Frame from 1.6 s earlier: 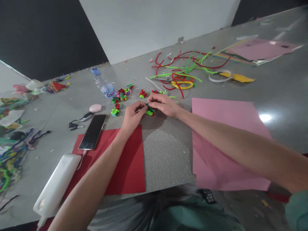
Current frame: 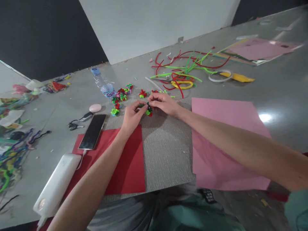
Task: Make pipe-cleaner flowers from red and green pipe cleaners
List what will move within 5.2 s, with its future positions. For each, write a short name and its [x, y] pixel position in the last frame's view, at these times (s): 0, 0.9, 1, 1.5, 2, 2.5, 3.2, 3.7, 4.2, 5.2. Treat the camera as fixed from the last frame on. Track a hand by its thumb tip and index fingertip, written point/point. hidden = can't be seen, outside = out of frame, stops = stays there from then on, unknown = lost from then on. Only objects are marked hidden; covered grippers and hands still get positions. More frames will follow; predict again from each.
left hand: [148, 106]/[149, 108] [148, 105]/[148, 108] [148, 105]/[147, 107] [148, 104]/[144, 105] [146, 105]/[141, 105] [148, 107]/[143, 105] [149, 108]/[143, 104] [148, 108]/[144, 103] [149, 108]/[143, 103] [151, 109]/[143, 97]

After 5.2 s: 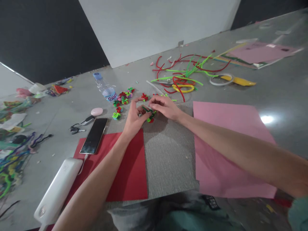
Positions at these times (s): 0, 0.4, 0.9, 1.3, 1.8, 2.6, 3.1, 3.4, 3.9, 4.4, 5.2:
red and green pipe-cleaner flower: [151, 116] [149, 114] [149, 109] stops
left hand: [153, 113]/[144, 101] [149, 112]/[145, 102] [149, 114]/[147, 105] [146, 111]/[148, 106] [146, 113]/[148, 105] [147, 114]/[147, 111] [147, 113]/[145, 109] [149, 113]/[147, 109] [146, 116]/[148, 109] [147, 114]/[147, 108] [147, 114]/[146, 108]

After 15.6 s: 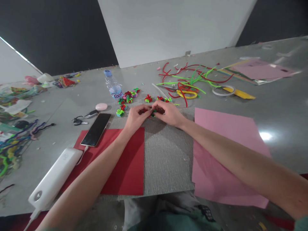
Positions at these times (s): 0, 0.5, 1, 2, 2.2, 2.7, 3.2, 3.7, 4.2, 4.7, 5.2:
left hand: [153, 110]/[153, 114] [151, 109]/[151, 113] [149, 107]/[148, 112] [150, 106]/[148, 111] [149, 105]/[148, 111] [150, 109]/[150, 113] [153, 110]/[150, 114] [151, 111]/[151, 113] [151, 114]/[150, 111] [151, 114]/[150, 110] [149, 111]/[150, 108]
right hand: [156, 114]/[154, 111] [154, 113]/[153, 110] [153, 110]/[154, 111] [155, 112]/[153, 108] [155, 111]/[156, 108] [156, 109]/[157, 106] [157, 108]/[157, 105] [154, 107]/[155, 106] [155, 113]/[155, 109] [155, 111]/[157, 106] [154, 110]/[160, 107]

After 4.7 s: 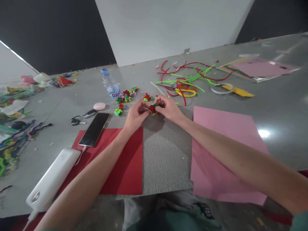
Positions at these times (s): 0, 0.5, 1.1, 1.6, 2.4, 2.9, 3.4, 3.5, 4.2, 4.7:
right hand: [153, 110]/[156, 105] [153, 109]/[158, 106] [154, 110]/[159, 107] [152, 111]/[156, 110] [153, 110]/[155, 108] [155, 110]/[154, 108] [153, 112]/[151, 113] [152, 112]/[151, 115] [154, 110]/[153, 109] [154, 113]/[155, 110]

